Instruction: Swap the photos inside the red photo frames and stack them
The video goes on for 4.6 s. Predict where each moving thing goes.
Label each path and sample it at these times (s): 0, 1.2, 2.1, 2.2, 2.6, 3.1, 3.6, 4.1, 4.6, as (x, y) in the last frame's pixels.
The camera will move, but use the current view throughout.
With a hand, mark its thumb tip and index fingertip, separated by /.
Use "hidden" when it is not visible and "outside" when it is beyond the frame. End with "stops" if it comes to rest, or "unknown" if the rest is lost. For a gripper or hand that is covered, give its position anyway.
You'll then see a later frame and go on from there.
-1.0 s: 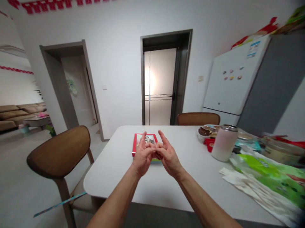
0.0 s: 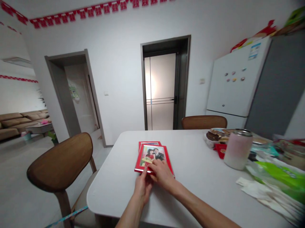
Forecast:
red photo frame (couple in red dress and dark suit): (153, 159) (165, 208) (164, 204) (162, 201) (161, 199) (160, 198) (161, 197) (165, 202) (163, 195)
brown backing board with stand: hidden (163, 206) (162, 204) (160, 201) (159, 197) (159, 197) (160, 196) (154, 188) (121, 191)
photo of couple in red dress and dark suit: (153, 156) hidden hidden hidden hidden hidden hidden hidden (162, 194)
left hand: (148, 169)/(150, 170) outside/(190, 224) outside/(157, 221) outside/(156, 220) outside/(155, 215) outside/(155, 223) outside/(155, 219) (145, 194)/(140, 180) (112, 192)/(110, 183)
right hand: (153, 175)/(147, 168) (182, 202)/(174, 191) (172, 200)/(168, 191) (169, 214)/(163, 209) (159, 211)/(156, 213) (148, 182)/(149, 185) (157, 187)/(156, 181) (160, 195)/(156, 185) (180, 191)/(177, 179)

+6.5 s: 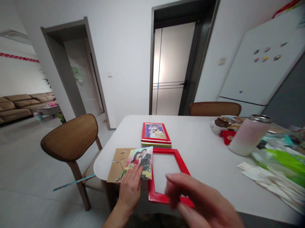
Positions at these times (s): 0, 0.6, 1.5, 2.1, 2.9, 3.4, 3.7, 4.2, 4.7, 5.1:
brown backing board with stand: (122, 165) (122, 165) (122, 165) (126, 166) (167, 169) (167, 170) (167, 169) (166, 169) (165, 171) (164, 171)
photo of couple in red dress and dark suit: (139, 163) (170, 170) (167, 173) (168, 173) hidden hidden hidden hidden hidden hidden
left hand: (137, 177)/(142, 166) (154, 176)/(149, 164) (161, 201)/(156, 178) (121, 183)/(122, 170) (161, 186)/(164, 184) (171, 204)/(165, 186) (170, 202)/(164, 186) (168, 202)/(162, 183) (167, 205)/(162, 189) (166, 205)/(162, 187)
right hand: (168, 189)/(161, 178) (179, 162)/(175, 154) (173, 161)/(176, 159) (133, 178)/(131, 163) (178, 182)/(174, 173) (178, 164)/(175, 167) (179, 167)/(177, 169) (169, 193)/(167, 194) (152, 164)/(152, 168) (157, 158)/(155, 158)

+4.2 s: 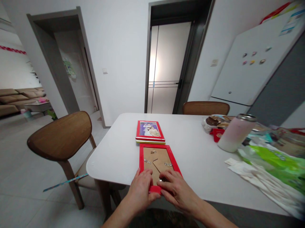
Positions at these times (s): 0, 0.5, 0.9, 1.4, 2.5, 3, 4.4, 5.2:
red photo frame (couple in red dress and dark suit): (160, 168) (160, 169) (159, 169) (159, 169) (201, 159) stops
red photo frame (purple portrait): (150, 130) (150, 130) (150, 130) (150, 130) (150, 130) (150, 130) (154, 173) (154, 171)
left hand: (160, 198)/(156, 180) (160, 201)/(156, 186) (159, 201)/(155, 184) (161, 203)/(155, 176) (188, 173)/(185, 160) (165, 160)/(158, 152) (164, 198)/(167, 188) (152, 205)/(148, 184)
right hand: (161, 189)/(160, 191) (146, 161)/(146, 166) (151, 156)/(150, 156) (154, 148)/(154, 150) (212, 152)/(208, 147) (174, 143)/(172, 138) (171, 173)/(166, 165) (160, 177)/(155, 173)

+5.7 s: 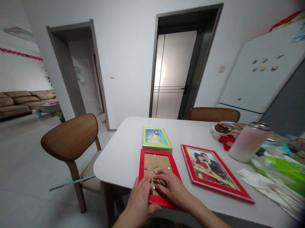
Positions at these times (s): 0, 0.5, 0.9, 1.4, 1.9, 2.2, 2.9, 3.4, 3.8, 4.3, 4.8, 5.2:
red photo frame (purple portrait): (159, 175) (160, 176) (161, 177) (165, 176) (166, 176) (165, 175) (165, 172) (169, 172) (167, 178) stops
brown backing board with stand: (158, 174) (158, 175) (159, 176) (162, 174) (134, 168) (127, 170) (122, 171) stops
purple portrait photo with cream printed back: (156, 133) (156, 133) (156, 133) (156, 133) (156, 133) (156, 133) (163, 171) (153, 157) (137, 173) (138, 173) (150, 166) (168, 174)
left hand: (159, 211)/(155, 183) (160, 212)/(157, 186) (160, 212)/(154, 180) (160, 198)/(154, 175) (126, 165)/(122, 158) (116, 168)/(113, 159) (159, 189)/(155, 170) (152, 171)/(154, 154) (123, 180)/(120, 167) (138, 198)/(143, 176) (143, 168)/(142, 160) (157, 199)/(154, 177)
right hand: (156, 182)/(152, 181) (149, 162)/(148, 165) (156, 156)/(154, 156) (167, 176)/(163, 168) (176, 171)/(175, 166) (181, 177)/(179, 168) (178, 172)/(178, 161) (177, 165)/(176, 154) (181, 175)/(180, 171) (155, 171)/(154, 164) (159, 160)/(153, 157) (173, 164)/(166, 158)

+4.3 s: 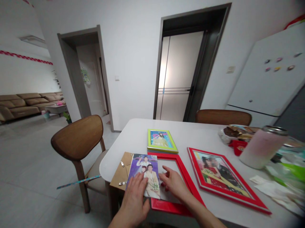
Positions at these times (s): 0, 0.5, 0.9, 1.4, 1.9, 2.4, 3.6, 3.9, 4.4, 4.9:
brown backing board with stand: (125, 172) (125, 172) (125, 172) (125, 172) (130, 172) (165, 178) (170, 177) (169, 177) (169, 176) (167, 177)
purple portrait photo with cream printed back: (144, 175) (156, 169) (175, 177) (172, 177) (172, 179) (172, 179) hidden hidden hidden hidden
left hand: (144, 201)/(149, 179) (149, 170)/(148, 162) (164, 203)/(160, 181) (168, 211)/(162, 185) (119, 192)/(122, 172) (158, 200)/(158, 180) (171, 214)/(164, 190) (169, 213)/(164, 193) (167, 215)/(163, 194) (168, 217)/(162, 197)
right hand: (161, 174)/(159, 167) (165, 163)/(159, 160) (179, 167)/(173, 161) (177, 166)/(177, 166) (134, 188)/(136, 174) (181, 198)/(172, 179) (180, 178)/(176, 175) (173, 197)/(165, 193) (165, 180)/(158, 177) (159, 170)/(154, 169)

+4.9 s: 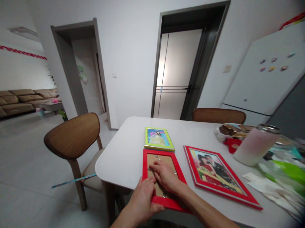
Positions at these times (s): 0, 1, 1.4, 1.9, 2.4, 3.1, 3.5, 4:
red photo frame (purple portrait): (164, 177) (177, 166) (210, 161) (216, 166) (216, 170) stops
brown backing board with stand: (163, 176) (177, 165) hidden hidden hidden hidden hidden hidden
purple portrait photo with cream printed back: hidden hidden (209, 160) (215, 165) (216, 168) stops
lime green photo frame: (158, 137) (158, 137) (158, 137) (158, 137) (159, 138) (163, 169) (162, 181) (163, 180)
left hand: (164, 215)/(159, 195) (174, 197)/(173, 191) (199, 171)/(185, 154) (197, 177)/(189, 163) (156, 158)/(152, 155) (169, 195)/(172, 175) (180, 212)/(184, 199) (160, 219)/(158, 198)
right hand: (155, 168)/(151, 167) (181, 171)/(172, 167) (221, 162)/(215, 154) (231, 168)/(225, 161) (159, 150)/(156, 145) (179, 159)/(172, 150) (178, 181)/(173, 171) (175, 173)/(171, 171)

